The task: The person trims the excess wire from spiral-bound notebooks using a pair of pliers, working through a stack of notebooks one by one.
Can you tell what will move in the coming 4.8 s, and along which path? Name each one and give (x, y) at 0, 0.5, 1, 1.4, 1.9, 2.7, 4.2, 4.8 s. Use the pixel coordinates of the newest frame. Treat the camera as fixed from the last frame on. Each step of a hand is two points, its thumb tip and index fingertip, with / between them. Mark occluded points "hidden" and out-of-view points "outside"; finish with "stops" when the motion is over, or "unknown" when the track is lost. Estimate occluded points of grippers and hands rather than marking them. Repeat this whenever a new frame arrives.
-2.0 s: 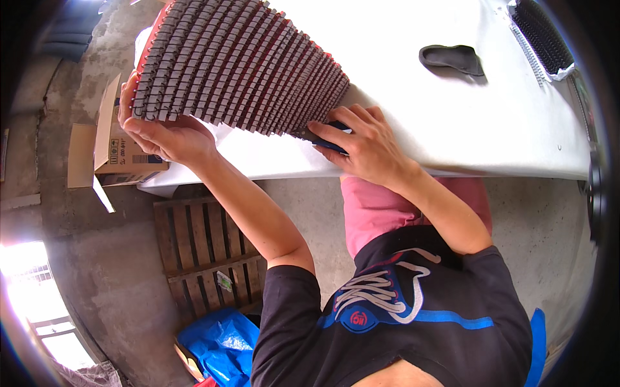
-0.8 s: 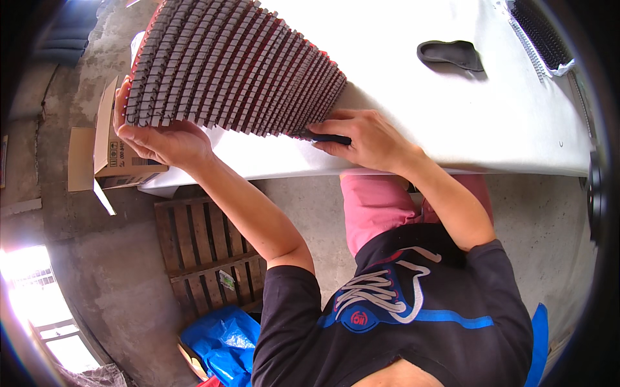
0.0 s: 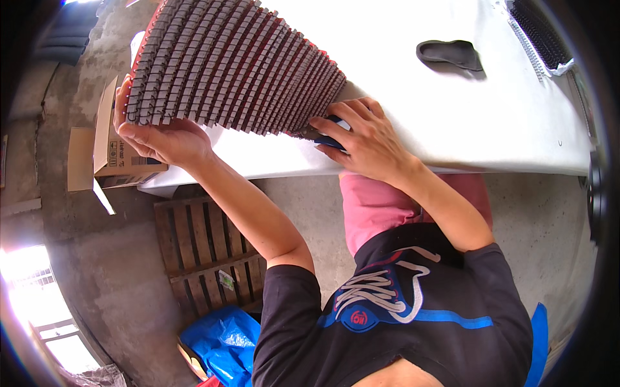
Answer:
blue-handled cutting pliers: (327, 133) (329, 122) (327, 137) (335, 135) (329, 132) (330, 130) (332, 133) (345, 144)
stack of red spiral notebooks: (228, 70) (226, 72) (226, 70) (227, 70) (228, 71) (295, 111) stops
left hand: (114, 141)/(122, 86) (113, 140)/(121, 88) (115, 140)/(121, 88) (113, 139)/(123, 89) (112, 141)/(120, 91) (122, 169)/(83, 127) (312, 137)/(272, 123) (308, 139)/(271, 122)
right hand: (325, 147)/(316, 125) (335, 132)/(316, 127) (320, 150)/(318, 133) (330, 151)/(323, 122) (327, 145)/(320, 128) (331, 144)/(318, 124) (331, 142)/(321, 124) (319, 136)/(332, 141)

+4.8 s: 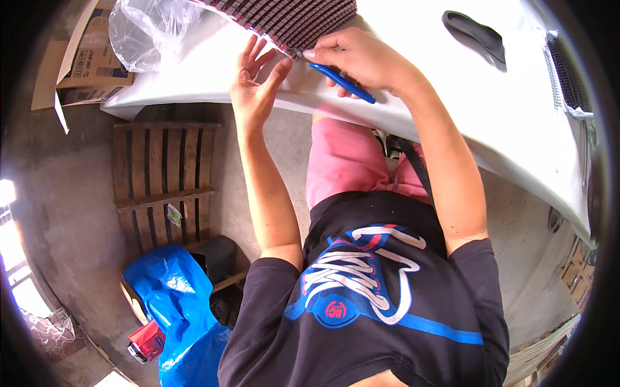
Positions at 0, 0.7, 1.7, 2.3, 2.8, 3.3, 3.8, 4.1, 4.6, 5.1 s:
blue-handled cutting pliers: (335, 74) (341, 56) (348, 48) (345, 54) (323, 62) (325, 56) (330, 65) (328, 64) (355, 58) (338, 59)
left hand: (292, 61)/(255, 38) (298, 50)/(261, 38) (306, 42)/(228, 42) (311, 46)/(215, 33) (305, 55)/(226, 30) (303, 65)/(234, 28) (300, 64)/(243, 29) (302, 64)/(245, 31) (304, 53)/(236, 30) (302, 65)/(248, 32)
right hand: (308, 57)/(320, 69) (329, 65)/(328, 39) (341, 60)/(338, 35) (340, 68)/(335, 40) (313, 71)/(317, 46) (317, 62)/(327, 55) (323, 74)/(323, 52) (324, 75)/(322, 55) (345, 68)/(342, 45) (330, 72)/(324, 47)

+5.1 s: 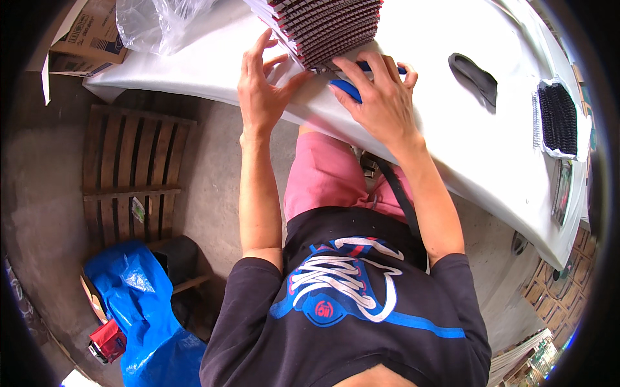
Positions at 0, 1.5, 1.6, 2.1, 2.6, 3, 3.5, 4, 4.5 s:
blue-handled cutting pliers: (348, 78) (339, 83) (334, 84) (328, 84) (338, 75) (333, 87) (334, 84) (332, 83) (350, 91)
right hand: (336, 89)/(338, 64) (334, 91)/(350, 75) (329, 93)/(346, 77) (325, 91)/(338, 80) (331, 78)/(346, 79) (330, 96)/(342, 82) (331, 93)/(343, 79) (331, 91)/(338, 77) (326, 71)/(342, 85)

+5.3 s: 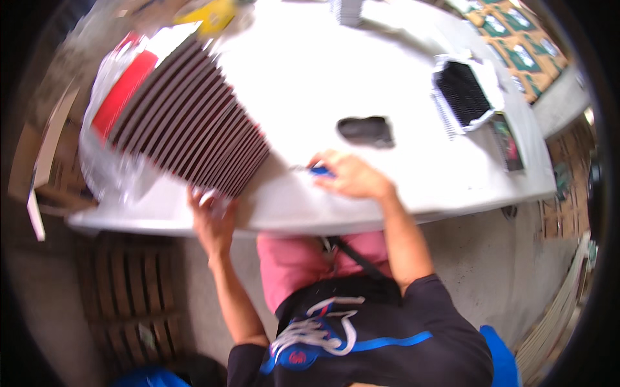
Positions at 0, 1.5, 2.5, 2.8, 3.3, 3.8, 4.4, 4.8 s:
blue-handled cutting pliers: (320, 170) (328, 153) stops
stack of red spiral notebooks: (182, 114) (182, 114) (176, 126) (175, 139) (165, 152) (168, 154) (162, 153) (163, 164)
left hand: (234, 202)/(191, 184) (188, 220)/(195, 215) (179, 141)/(198, 130) (187, 177)/(205, 162) (176, 216)/(184, 190) (194, 241)/(178, 239) (212, 234)/(187, 219) (214, 239)/(184, 232)
right hand: (316, 182)/(315, 165) (306, 235)/(307, 234) (259, 156)/(248, 153) (245, 151)/(230, 157) (223, 154)/(211, 164) (229, 159)/(218, 157) (280, 213)/(245, 162) (261, 212)/(230, 164)

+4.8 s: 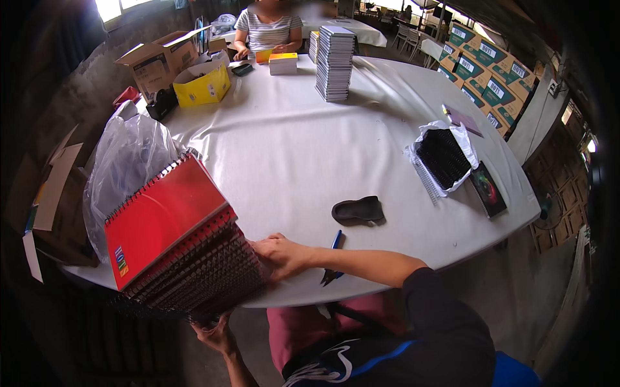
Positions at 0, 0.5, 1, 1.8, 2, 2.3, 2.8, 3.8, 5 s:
blue-handled cutting pliers: (334, 263) (334, 263) (334, 263) (334, 263) (344, 259) (345, 271) (259, 319) (239, 306) (240, 303)
stack of red spiral notebooks: (182, 245) (170, 242) (160, 260) (215, 285) stops
left hand: (223, 310)/(194, 303) (223, 306)/(189, 307) (213, 311)/(212, 300) (236, 297)/(203, 299) (224, 294)/(208, 291) (221, 292)/(214, 289) (217, 299)/(210, 288) (213, 298)/(213, 292) (213, 300)/(216, 294)
right hand: (270, 288)/(239, 244) (259, 275)/(226, 234) (265, 280)/(234, 238) (358, 266)/(325, 224) (350, 271)/(332, 237) (341, 279)/(341, 252) (266, 326)/(253, 305) (246, 311)/(247, 296) (243, 309)/(247, 294)

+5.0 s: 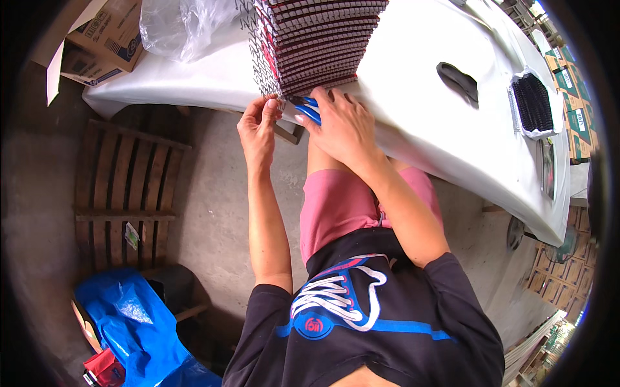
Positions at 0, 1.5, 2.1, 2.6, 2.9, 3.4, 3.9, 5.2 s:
blue-handled cutting pliers: (307, 107) (306, 104) (306, 106) (311, 101) (310, 101) (302, 101) (313, 99) (312, 95)
left hand: (272, 99)/(276, 96) (270, 103)/(269, 92) (254, 107)/(264, 100) (274, 87)/(263, 77) (268, 80)/(266, 80) (263, 82)/(262, 79) (269, 91)/(269, 82) (268, 80)/(267, 74)
right hand: (305, 118)/(319, 101) (304, 118)/(319, 101) (305, 118)/(318, 100) (308, 113)/(319, 89) (307, 112)/(320, 90) (298, 111)/(314, 95) (306, 108)/(320, 84) (307, 104)/(321, 82)

